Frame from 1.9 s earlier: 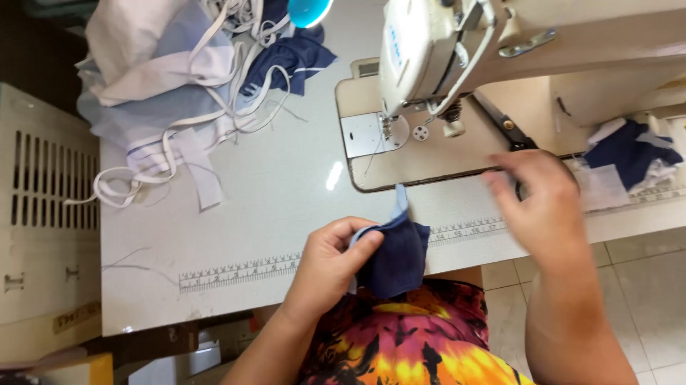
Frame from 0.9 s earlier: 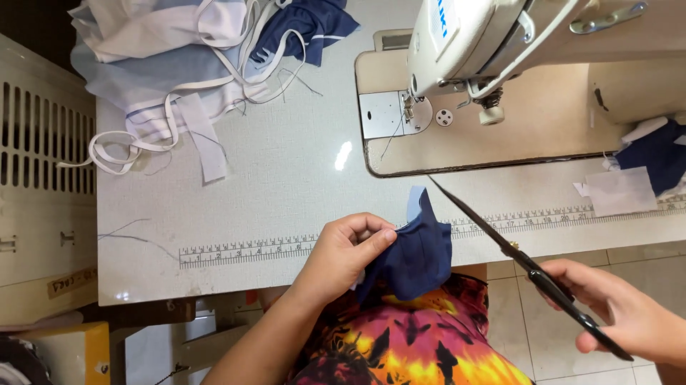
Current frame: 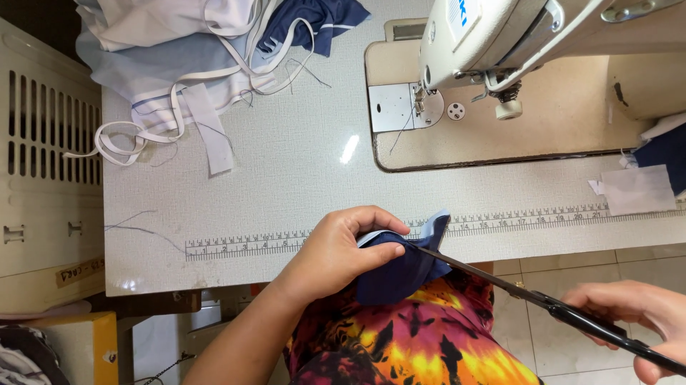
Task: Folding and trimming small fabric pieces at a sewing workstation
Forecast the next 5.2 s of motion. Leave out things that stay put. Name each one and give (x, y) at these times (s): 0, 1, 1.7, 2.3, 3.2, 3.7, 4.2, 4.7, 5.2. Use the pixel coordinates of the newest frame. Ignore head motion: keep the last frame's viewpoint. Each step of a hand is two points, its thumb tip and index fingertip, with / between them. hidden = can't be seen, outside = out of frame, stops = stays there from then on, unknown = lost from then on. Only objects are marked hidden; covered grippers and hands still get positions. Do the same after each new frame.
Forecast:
black-handled tailor scissors: (552, 306) (559, 318) (546, 323) (593, 200) (556, 115) stops
navy and light blue fabric piece: (400, 264) (406, 263) (403, 265) (407, 268) (420, 261) (423, 264) (427, 254) (431, 248) (431, 246)
left hand: (400, 250)/(406, 233) (404, 256)/(406, 235) (404, 257)/(406, 230) (410, 258)/(415, 230) (428, 256)/(431, 226) (425, 255)/(422, 227) (429, 244)/(432, 222) (427, 230)/(425, 232) (426, 228)/(428, 228)
right hand: (644, 367)/(562, 330) (661, 356)/(595, 356) (637, 372)/(582, 355) (606, 261)/(621, 229) (441, 251)/(442, 254) (446, 236)/(442, 248) (443, 245)/(441, 235) (443, 238)/(439, 228) (440, 235)/(439, 231)

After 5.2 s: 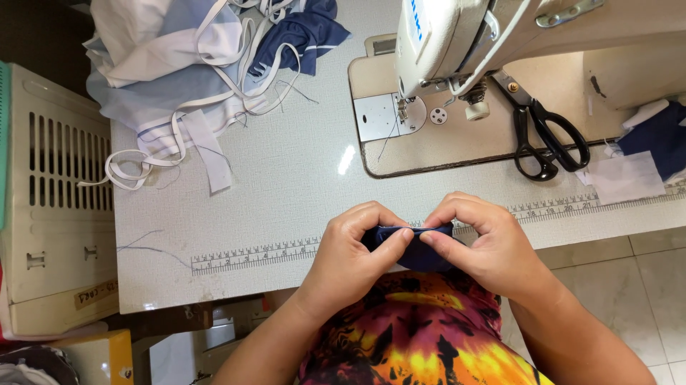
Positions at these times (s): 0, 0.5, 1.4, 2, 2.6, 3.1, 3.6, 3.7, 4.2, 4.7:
navy and light blue fabric piece: (416, 246) (415, 240) (409, 242) (414, 230) (422, 234) (416, 229) (391, 229) (384, 231) (372, 237) (376, 245)
left hand: (407, 229)/(410, 228) (404, 223)/(410, 224) (404, 224)/(403, 230) (394, 223)/(390, 217) (402, 233)/(417, 221) (393, 236)/(403, 222) (375, 232)/(383, 218) (370, 235)/(378, 222) (346, 253)/(370, 213) (358, 254)/(375, 217)
right hand: (425, 235)/(423, 231) (427, 230)/(424, 226) (417, 243)/(415, 240) (426, 224)/(424, 219) (423, 208)/(424, 205) (426, 217)/(420, 211) (408, 223)/(415, 230) (413, 224)/(399, 233) (397, 235)/(398, 227) (406, 240)/(408, 234)

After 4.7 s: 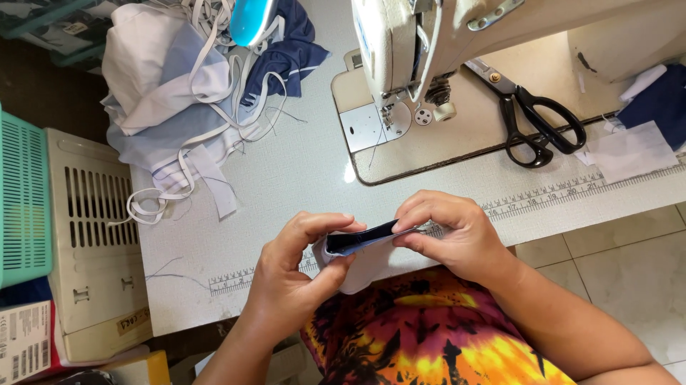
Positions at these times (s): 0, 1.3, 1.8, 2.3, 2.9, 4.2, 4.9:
navy and light blue fabric piece: (362, 248) (375, 239) (387, 230) (401, 239) (411, 239) (402, 244) (403, 253)
left hand: (345, 258)/(353, 222) (356, 241)/(350, 218) (359, 235)/(339, 221) (370, 244)/(355, 239) (380, 251)/(359, 246) (389, 249)/(376, 236) (401, 251)/(397, 246)
right hand: (396, 240)/(396, 234) (411, 221)/(414, 214) (428, 217)/(426, 206) (448, 236)/(445, 221) (455, 232)/(455, 220) (471, 242)/(465, 204) (413, 250)/(411, 245)

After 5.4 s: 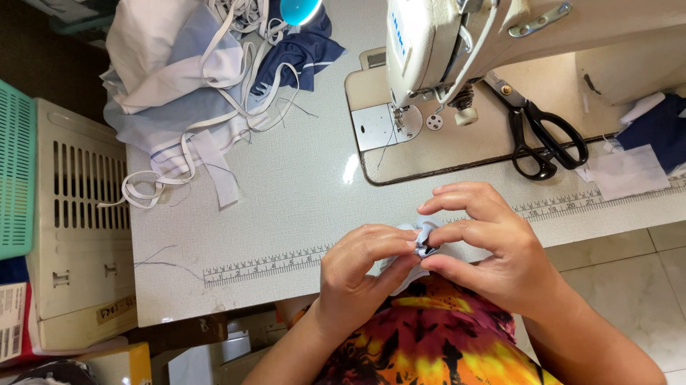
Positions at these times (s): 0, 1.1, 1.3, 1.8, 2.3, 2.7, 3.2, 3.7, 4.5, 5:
navy and light blue fabric piece: (420, 252) (423, 250) (422, 251) (416, 253) (413, 248) (406, 251) (413, 252) (411, 249) stops
left hand: (416, 255)/(415, 249) (420, 258)/(415, 251) (425, 266)/(417, 249) (411, 246)/(402, 232) (418, 251)/(406, 235) (411, 250)/(407, 231) (411, 249)/(410, 229) (409, 243)/(406, 239) (413, 237)/(412, 239) (420, 248)/(409, 232)
right hand: (423, 263)/(427, 245) (427, 262)/(429, 247) (427, 253)/(429, 246) (422, 251)/(425, 243) (421, 247)/(425, 239) (419, 251)/(426, 242) (426, 242)/(428, 222) (419, 245)/(420, 224) (425, 239)/(428, 234) (428, 232)/(426, 228)

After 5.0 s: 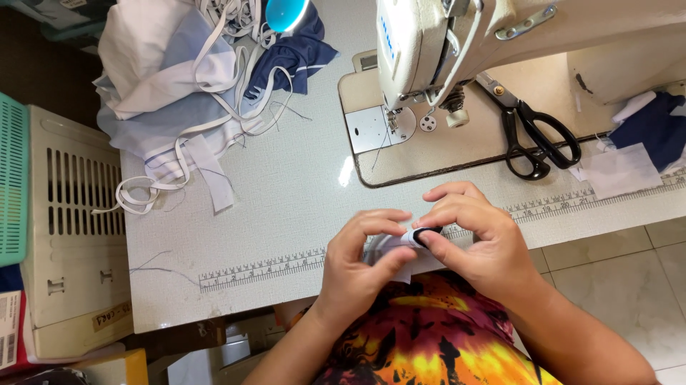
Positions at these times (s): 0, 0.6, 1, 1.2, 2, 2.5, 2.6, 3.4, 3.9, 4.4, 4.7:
navy and light blue fabric piece: (405, 246) (409, 238) (415, 244) (411, 236) (406, 248) (402, 254) (401, 254) (395, 258) (392, 251) (393, 260) (388, 257)
left hand: (414, 250)/(402, 234) (401, 247)/(406, 240) (412, 248)/(409, 247) (410, 245)/(406, 245) (408, 244)/(402, 246) (409, 250)/(404, 237) (402, 245)/(397, 239) (391, 240)/(386, 239) (388, 241)/(383, 238) (384, 242)/(377, 239) (381, 236)/(375, 231)
right hand: (422, 234)/(420, 230) (423, 232)/(422, 230) (420, 236)/(422, 233) (424, 237)/(419, 236) (417, 241)/(416, 237) (415, 244)/(415, 243) (411, 242)/(408, 234) (409, 246)/(406, 241) (429, 244)/(432, 211) (405, 246)/(403, 246) (407, 248)/(407, 246)

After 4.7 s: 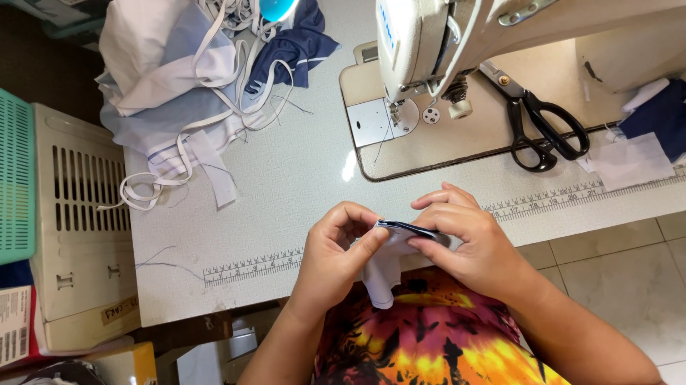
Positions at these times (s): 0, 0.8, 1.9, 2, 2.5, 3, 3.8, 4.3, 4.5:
navy and light blue fabric piece: (390, 251) (398, 251) (401, 247) (402, 248) (401, 253) (382, 237) (368, 239) (371, 239) (373, 240)
left hand: (383, 230)/(377, 225) (402, 243)/(398, 226) (407, 246)/(402, 221) (408, 244)/(406, 225) (404, 243)/(401, 223) (381, 243)/(377, 234) (359, 241)/(352, 233) (359, 238)/(354, 232) (354, 238)/(351, 228)
right hand: (410, 242)/(410, 240) (417, 239)/(407, 235) (415, 234)/(412, 222) (415, 238)/(414, 226) (413, 237)/(410, 234) (415, 233)/(403, 245) (399, 244)/(404, 239) (401, 235)/(397, 209) (402, 236)/(401, 229)

